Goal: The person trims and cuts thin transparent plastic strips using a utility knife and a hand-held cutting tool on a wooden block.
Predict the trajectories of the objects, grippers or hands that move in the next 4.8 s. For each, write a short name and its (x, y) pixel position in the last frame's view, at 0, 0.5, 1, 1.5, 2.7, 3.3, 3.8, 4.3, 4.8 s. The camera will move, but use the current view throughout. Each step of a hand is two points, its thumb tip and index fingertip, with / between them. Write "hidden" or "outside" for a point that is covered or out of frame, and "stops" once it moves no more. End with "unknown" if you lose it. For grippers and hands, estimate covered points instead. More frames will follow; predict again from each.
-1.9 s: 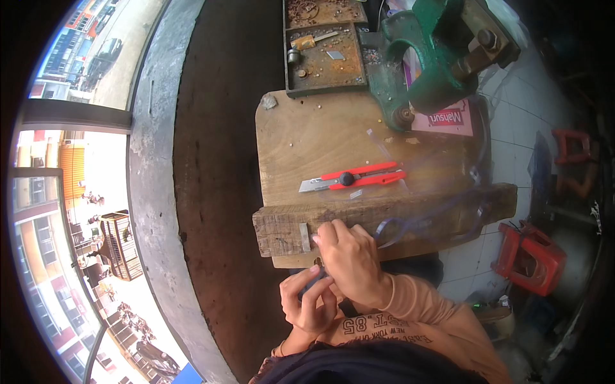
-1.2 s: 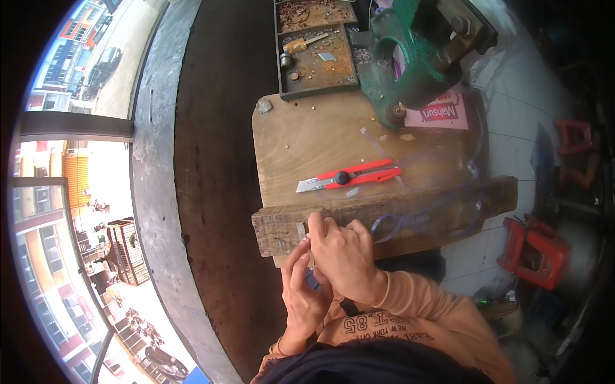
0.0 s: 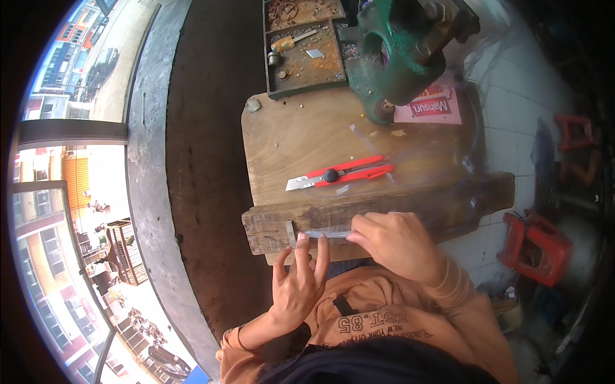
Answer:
long transparent plastic strips: (348, 234) (420, 220) (394, 224) (382, 226) (408, 223) (404, 219) stops
left hand: (307, 262)/(320, 237) (306, 257)/(332, 228) (297, 257)/(328, 227) (304, 256)/(337, 227) (302, 255)/(335, 226) (296, 251)/(336, 225) (300, 253)/(336, 226) (301, 256)/(333, 228) (318, 262)/(317, 223)
right hand: (350, 239)/(363, 231) (518, 200)/(516, 199) (407, 236)/(412, 207) (385, 243)/(372, 227) (462, 212)/(458, 204) (466, 206)/(462, 204) (464, 216)/(461, 210) (456, 230)/(445, 210) (448, 236)/(428, 210)

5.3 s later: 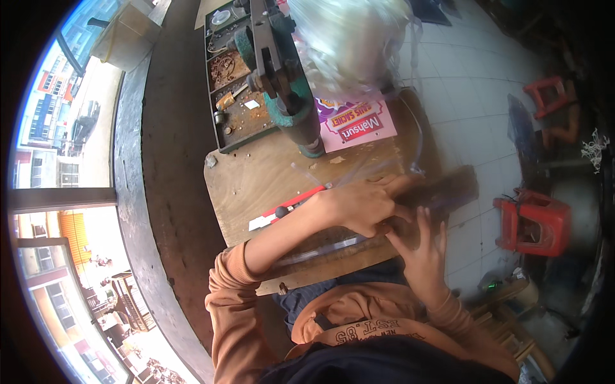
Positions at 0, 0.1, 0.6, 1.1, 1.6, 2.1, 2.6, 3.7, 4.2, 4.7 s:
red utility knife: (288, 207) (288, 207) (288, 207) (288, 207) (280, 211) (360, 203) (419, 260) (412, 248) stops
long transparent plastic strips: (365, 238) (366, 236) (366, 237) (362, 241) (356, 243) (350, 241) (370, 234) hidden (370, 235) (371, 236)
left hand: (392, 230)/(410, 221) (390, 230)/(407, 224) (393, 226)/(419, 218) (392, 223)/(417, 206) (385, 231)/(411, 212) (393, 219)/(419, 199) (393, 230)/(423, 221) unknown
right hand: (412, 246)/(387, 227) (413, 246)/(387, 227) (413, 251)/(390, 229) (335, 211)/(320, 209) (291, 203)/(281, 194) (341, 213)/(348, 175) (412, 266)/(420, 253) (403, 253)/(413, 241) stops

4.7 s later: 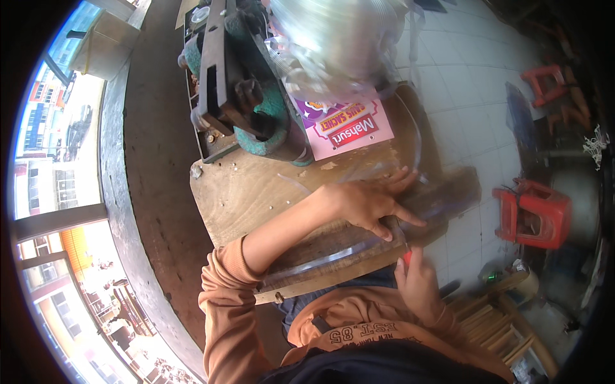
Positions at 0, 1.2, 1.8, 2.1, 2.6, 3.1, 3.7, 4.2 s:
right hand: (399, 260)/(408, 250) (402, 261)/(412, 256) (398, 264)/(407, 253) (399, 263)/(407, 256) (400, 258)/(408, 245) (400, 264)/(409, 248) (395, 259)/(407, 251) (412, 259)/(420, 251)

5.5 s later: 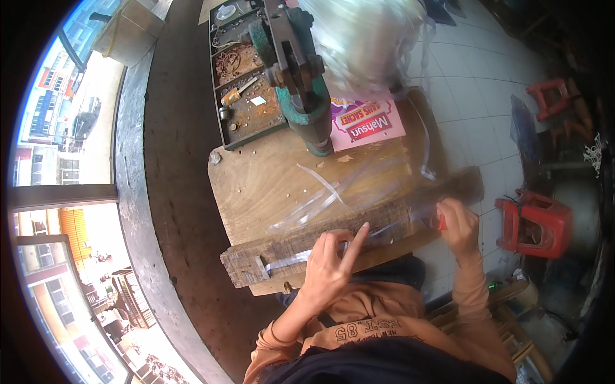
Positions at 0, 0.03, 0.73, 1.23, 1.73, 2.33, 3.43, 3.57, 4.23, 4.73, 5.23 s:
red utility knife: (442, 222) (442, 222) (423, 243) (405, 249) (409, 251) (411, 256) (386, 245) (385, 244) (475, 217) (458, 227) (478, 252)
long transparent plastic strips: (425, 208) (425, 208) (393, 228) (387, 244) (381, 253) (374, 252) (364, 237) (356, 242) (343, 252) (340, 244) (351, 241)
cut transparent plastic strip: (312, 253) (313, 250) (321, 199) stops
left hand: (345, 253)/(363, 223) (342, 250)/(360, 218) (386, 241)/(383, 212) (375, 247)/(375, 238) (371, 266)/(373, 261) (362, 258)/(360, 239) (346, 246)/(342, 238) (333, 253)/(331, 249) (211, 274)/(217, 284) (230, 270)/(234, 276) (253, 264)/(255, 269)
right hand: (440, 210)/(442, 204) (440, 210)/(442, 204) (406, 243)/(409, 240) (381, 250)/(384, 239) (378, 257)/(378, 242) (377, 253)/(380, 240) (370, 243)/(369, 222) (371, 245)/(372, 226) (466, 221)/(471, 216) (447, 235)/(451, 217) (500, 281)/(517, 225)

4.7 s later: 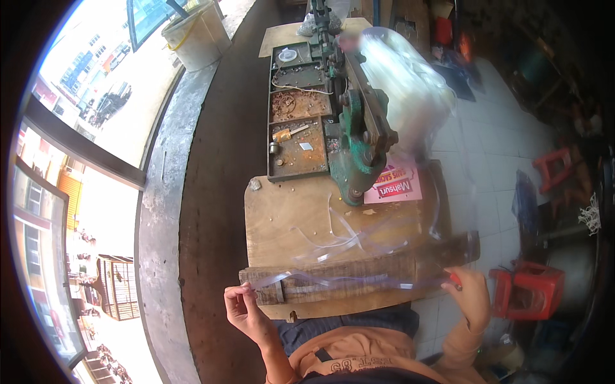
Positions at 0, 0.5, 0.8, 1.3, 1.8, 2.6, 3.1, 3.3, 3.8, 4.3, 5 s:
red utility knife: (455, 279) (473, 284) (479, 275) (360, 314) (347, 304) (317, 298) (315, 298) (315, 297) (313, 297) (339, 296) (456, 268)
long transparent plastic strips: (354, 281) (363, 280) (375, 280) (385, 277) (389, 281) (374, 282) (373, 282) (374, 281) (374, 282) (399, 282) (378, 279)
left hand: (245, 286)/(247, 293) (269, 286)/(270, 291) (276, 287)/(279, 291) (333, 318)/(335, 319) (310, 302)/(302, 299) (244, 290)/(233, 281) (256, 292)/(251, 285) (258, 294)/(256, 289) (313, 322)/(297, 306) (302, 315)/(299, 299) (299, 313)/(308, 286)
right hand: (444, 286)/(449, 271) (491, 303)/(504, 263) (477, 283)/(495, 253) (348, 312)/(337, 294) (327, 302)/(326, 293) (301, 295)/(303, 287) (300, 295)/(303, 287) (302, 295)/(302, 286) (300, 296)/(301, 289) (318, 296)/(319, 287) (447, 264)/(447, 261)

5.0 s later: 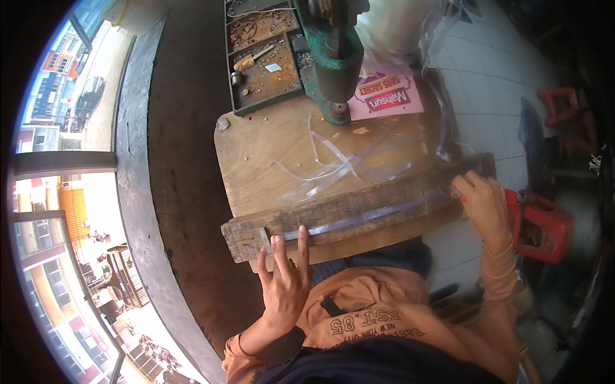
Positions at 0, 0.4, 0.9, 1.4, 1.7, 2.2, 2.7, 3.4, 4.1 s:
red utility knife: (471, 198) (490, 180) (461, 193) (419, 208) (396, 212) (390, 224) (395, 227) (402, 226) (413, 220)
long transparent plastic strips: (380, 213) (384, 208) (385, 207) (370, 217) (356, 223) (354, 222) (358, 223) stops
left hand: (296, 261)/(300, 230) (287, 261)/(299, 229) (283, 261)/(300, 229) (284, 260)/(299, 228) (282, 262)/(302, 229) (283, 262)/(304, 230) (282, 262)/(303, 231) (299, 257)/(304, 231) (285, 260)/(305, 230)
right hand: (460, 192)/(459, 188) (484, 177)/(483, 170) (476, 187)/(471, 164) (386, 216)/(374, 201) (371, 227)/(362, 219) (365, 228)/(361, 220) (372, 227)/(369, 221) (381, 223)/(379, 216) (385, 219)/(385, 215)

